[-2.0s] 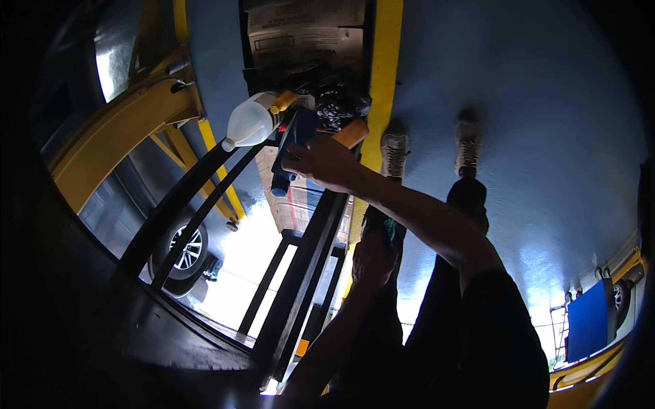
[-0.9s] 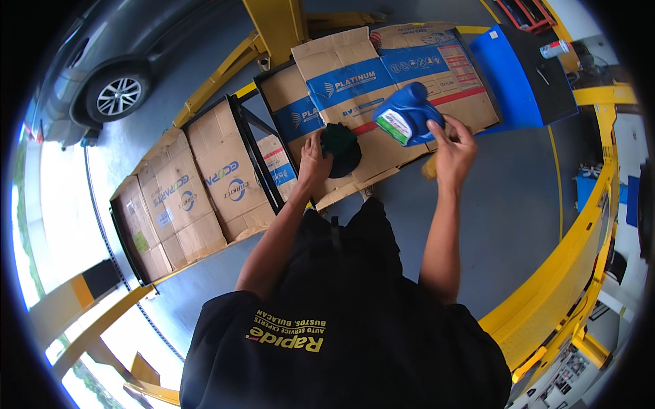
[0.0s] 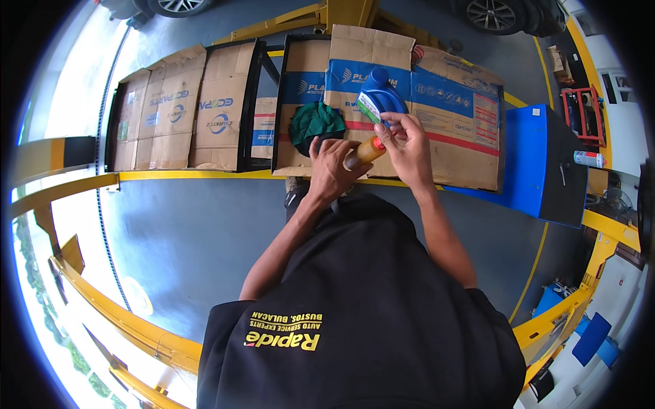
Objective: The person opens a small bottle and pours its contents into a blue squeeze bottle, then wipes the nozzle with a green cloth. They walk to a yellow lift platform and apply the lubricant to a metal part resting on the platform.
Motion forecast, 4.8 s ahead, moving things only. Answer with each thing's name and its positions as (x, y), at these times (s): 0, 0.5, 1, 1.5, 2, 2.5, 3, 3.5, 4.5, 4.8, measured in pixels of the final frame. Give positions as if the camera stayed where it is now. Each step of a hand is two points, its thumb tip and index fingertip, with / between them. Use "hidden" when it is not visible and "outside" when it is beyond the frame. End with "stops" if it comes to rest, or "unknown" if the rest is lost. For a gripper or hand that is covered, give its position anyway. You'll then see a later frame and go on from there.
small amber squeeze bottle: (363, 154) (366, 156) (363, 164) (386, 158) (380, 177) (372, 174) (369, 157) (359, 150) (368, 120) (371, 113)
red nozzle cap: (380, 141) (387, 149) (374, 164) (406, 147) (405, 181) (393, 167) (383, 157) (393, 139) (399, 144) (399, 144)
left hand: (369, 167)/(358, 145) (371, 167)/(362, 146) (368, 174)/(366, 152) (390, 171)/(381, 145) (380, 197)/(394, 169) (371, 188)/(379, 160) (371, 170)/(372, 146) (364, 163)/(362, 141) (370, 134)/(366, 108) (372, 131)/(371, 106)
right hand: (377, 123)/(384, 121) (379, 150)/(395, 149) (368, 166)/(380, 159) (389, 137)/(403, 150) (390, 175)/(412, 179) (392, 190)/(389, 173) (383, 160)/(388, 149) (395, 146)/(392, 135) (359, 79)/(379, 70) (362, 86)/(370, 72)

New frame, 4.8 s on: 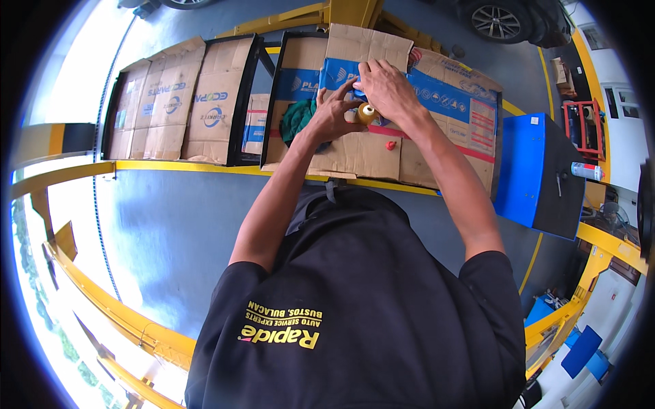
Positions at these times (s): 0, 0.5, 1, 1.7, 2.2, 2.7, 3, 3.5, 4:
small amber squeeze bottle: (364, 113) (364, 114) (361, 120) (357, 113) (352, 128) (352, 135) stops
blue screw cap: hidden hidden (369, 76) (367, 78) (370, 80) (368, 82) (368, 76) (424, 121) (416, 128)
left hand: (364, 131)/(365, 106) (360, 128)/(365, 105) (361, 136)/(362, 112) (363, 132)/(361, 108) (356, 144)/(353, 121) (355, 150)/(348, 126) (356, 150)/(349, 125) (355, 152)/(348, 130) (351, 152)/(346, 131)
right hand: (355, 85)/(365, 72) (367, 84)/(359, 68) (370, 85)/(362, 67) (365, 86)/(358, 67) (373, 86)/(356, 75) (375, 85)/(360, 79) (370, 86)/(361, 69) (420, 125)/(423, 114) (425, 124)/(422, 114)

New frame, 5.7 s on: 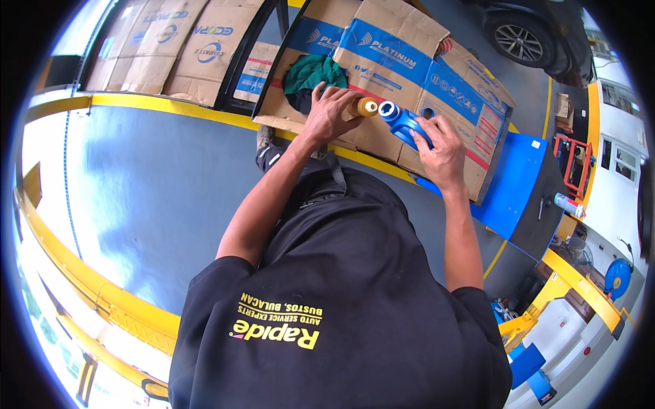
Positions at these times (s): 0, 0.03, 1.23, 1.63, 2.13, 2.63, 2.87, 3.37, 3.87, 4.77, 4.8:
blue oil bottle: (411, 129) (411, 129) (420, 128) (425, 131) (429, 131) stops

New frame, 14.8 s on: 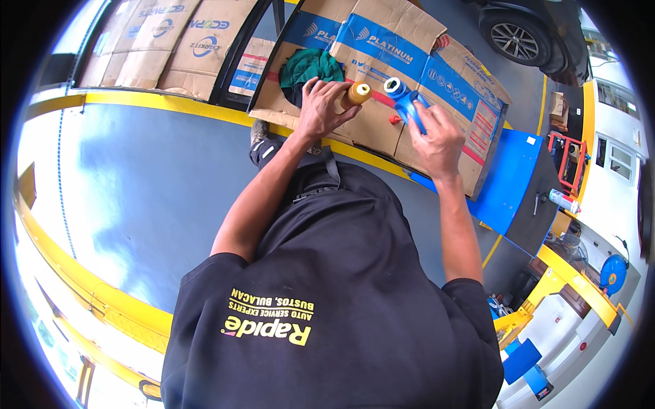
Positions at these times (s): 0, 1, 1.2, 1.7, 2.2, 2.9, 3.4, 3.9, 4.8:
blue oil bottle: (412, 109) (400, 71) (400, 71) (400, 71) (404, 72) (397, 70) (397, 71) (400, 76) (400, 76)
small amber squeeze bottle: (353, 96) (350, 100) (349, 101) (354, 101) (376, 86) (361, 102) (357, 94) (350, 87) (350, 106)
blue screw cap: hidden (419, 108) (442, 68) (414, 45) (405, 49) hidden hidden (410, 55) (410, 55)
left hand: (358, 109)/(351, 86) (351, 113)/(348, 89) (351, 114)/(348, 90) (355, 114)/(353, 88) (372, 99)/(378, 74) (359, 117)/(367, 91) (353, 109)/(358, 81) (346, 103)/(343, 74) (343, 117)/(352, 93)
right hand: (411, 118)/(416, 102) (416, 108)/(426, 93) (432, 74)/(442, 60) (410, 54)/(414, 43) (407, 55)/(409, 44) (394, 50)/(420, 53) (402, 41)/(422, 45) (390, 121)/(398, 120) (365, 113)/(380, 110)

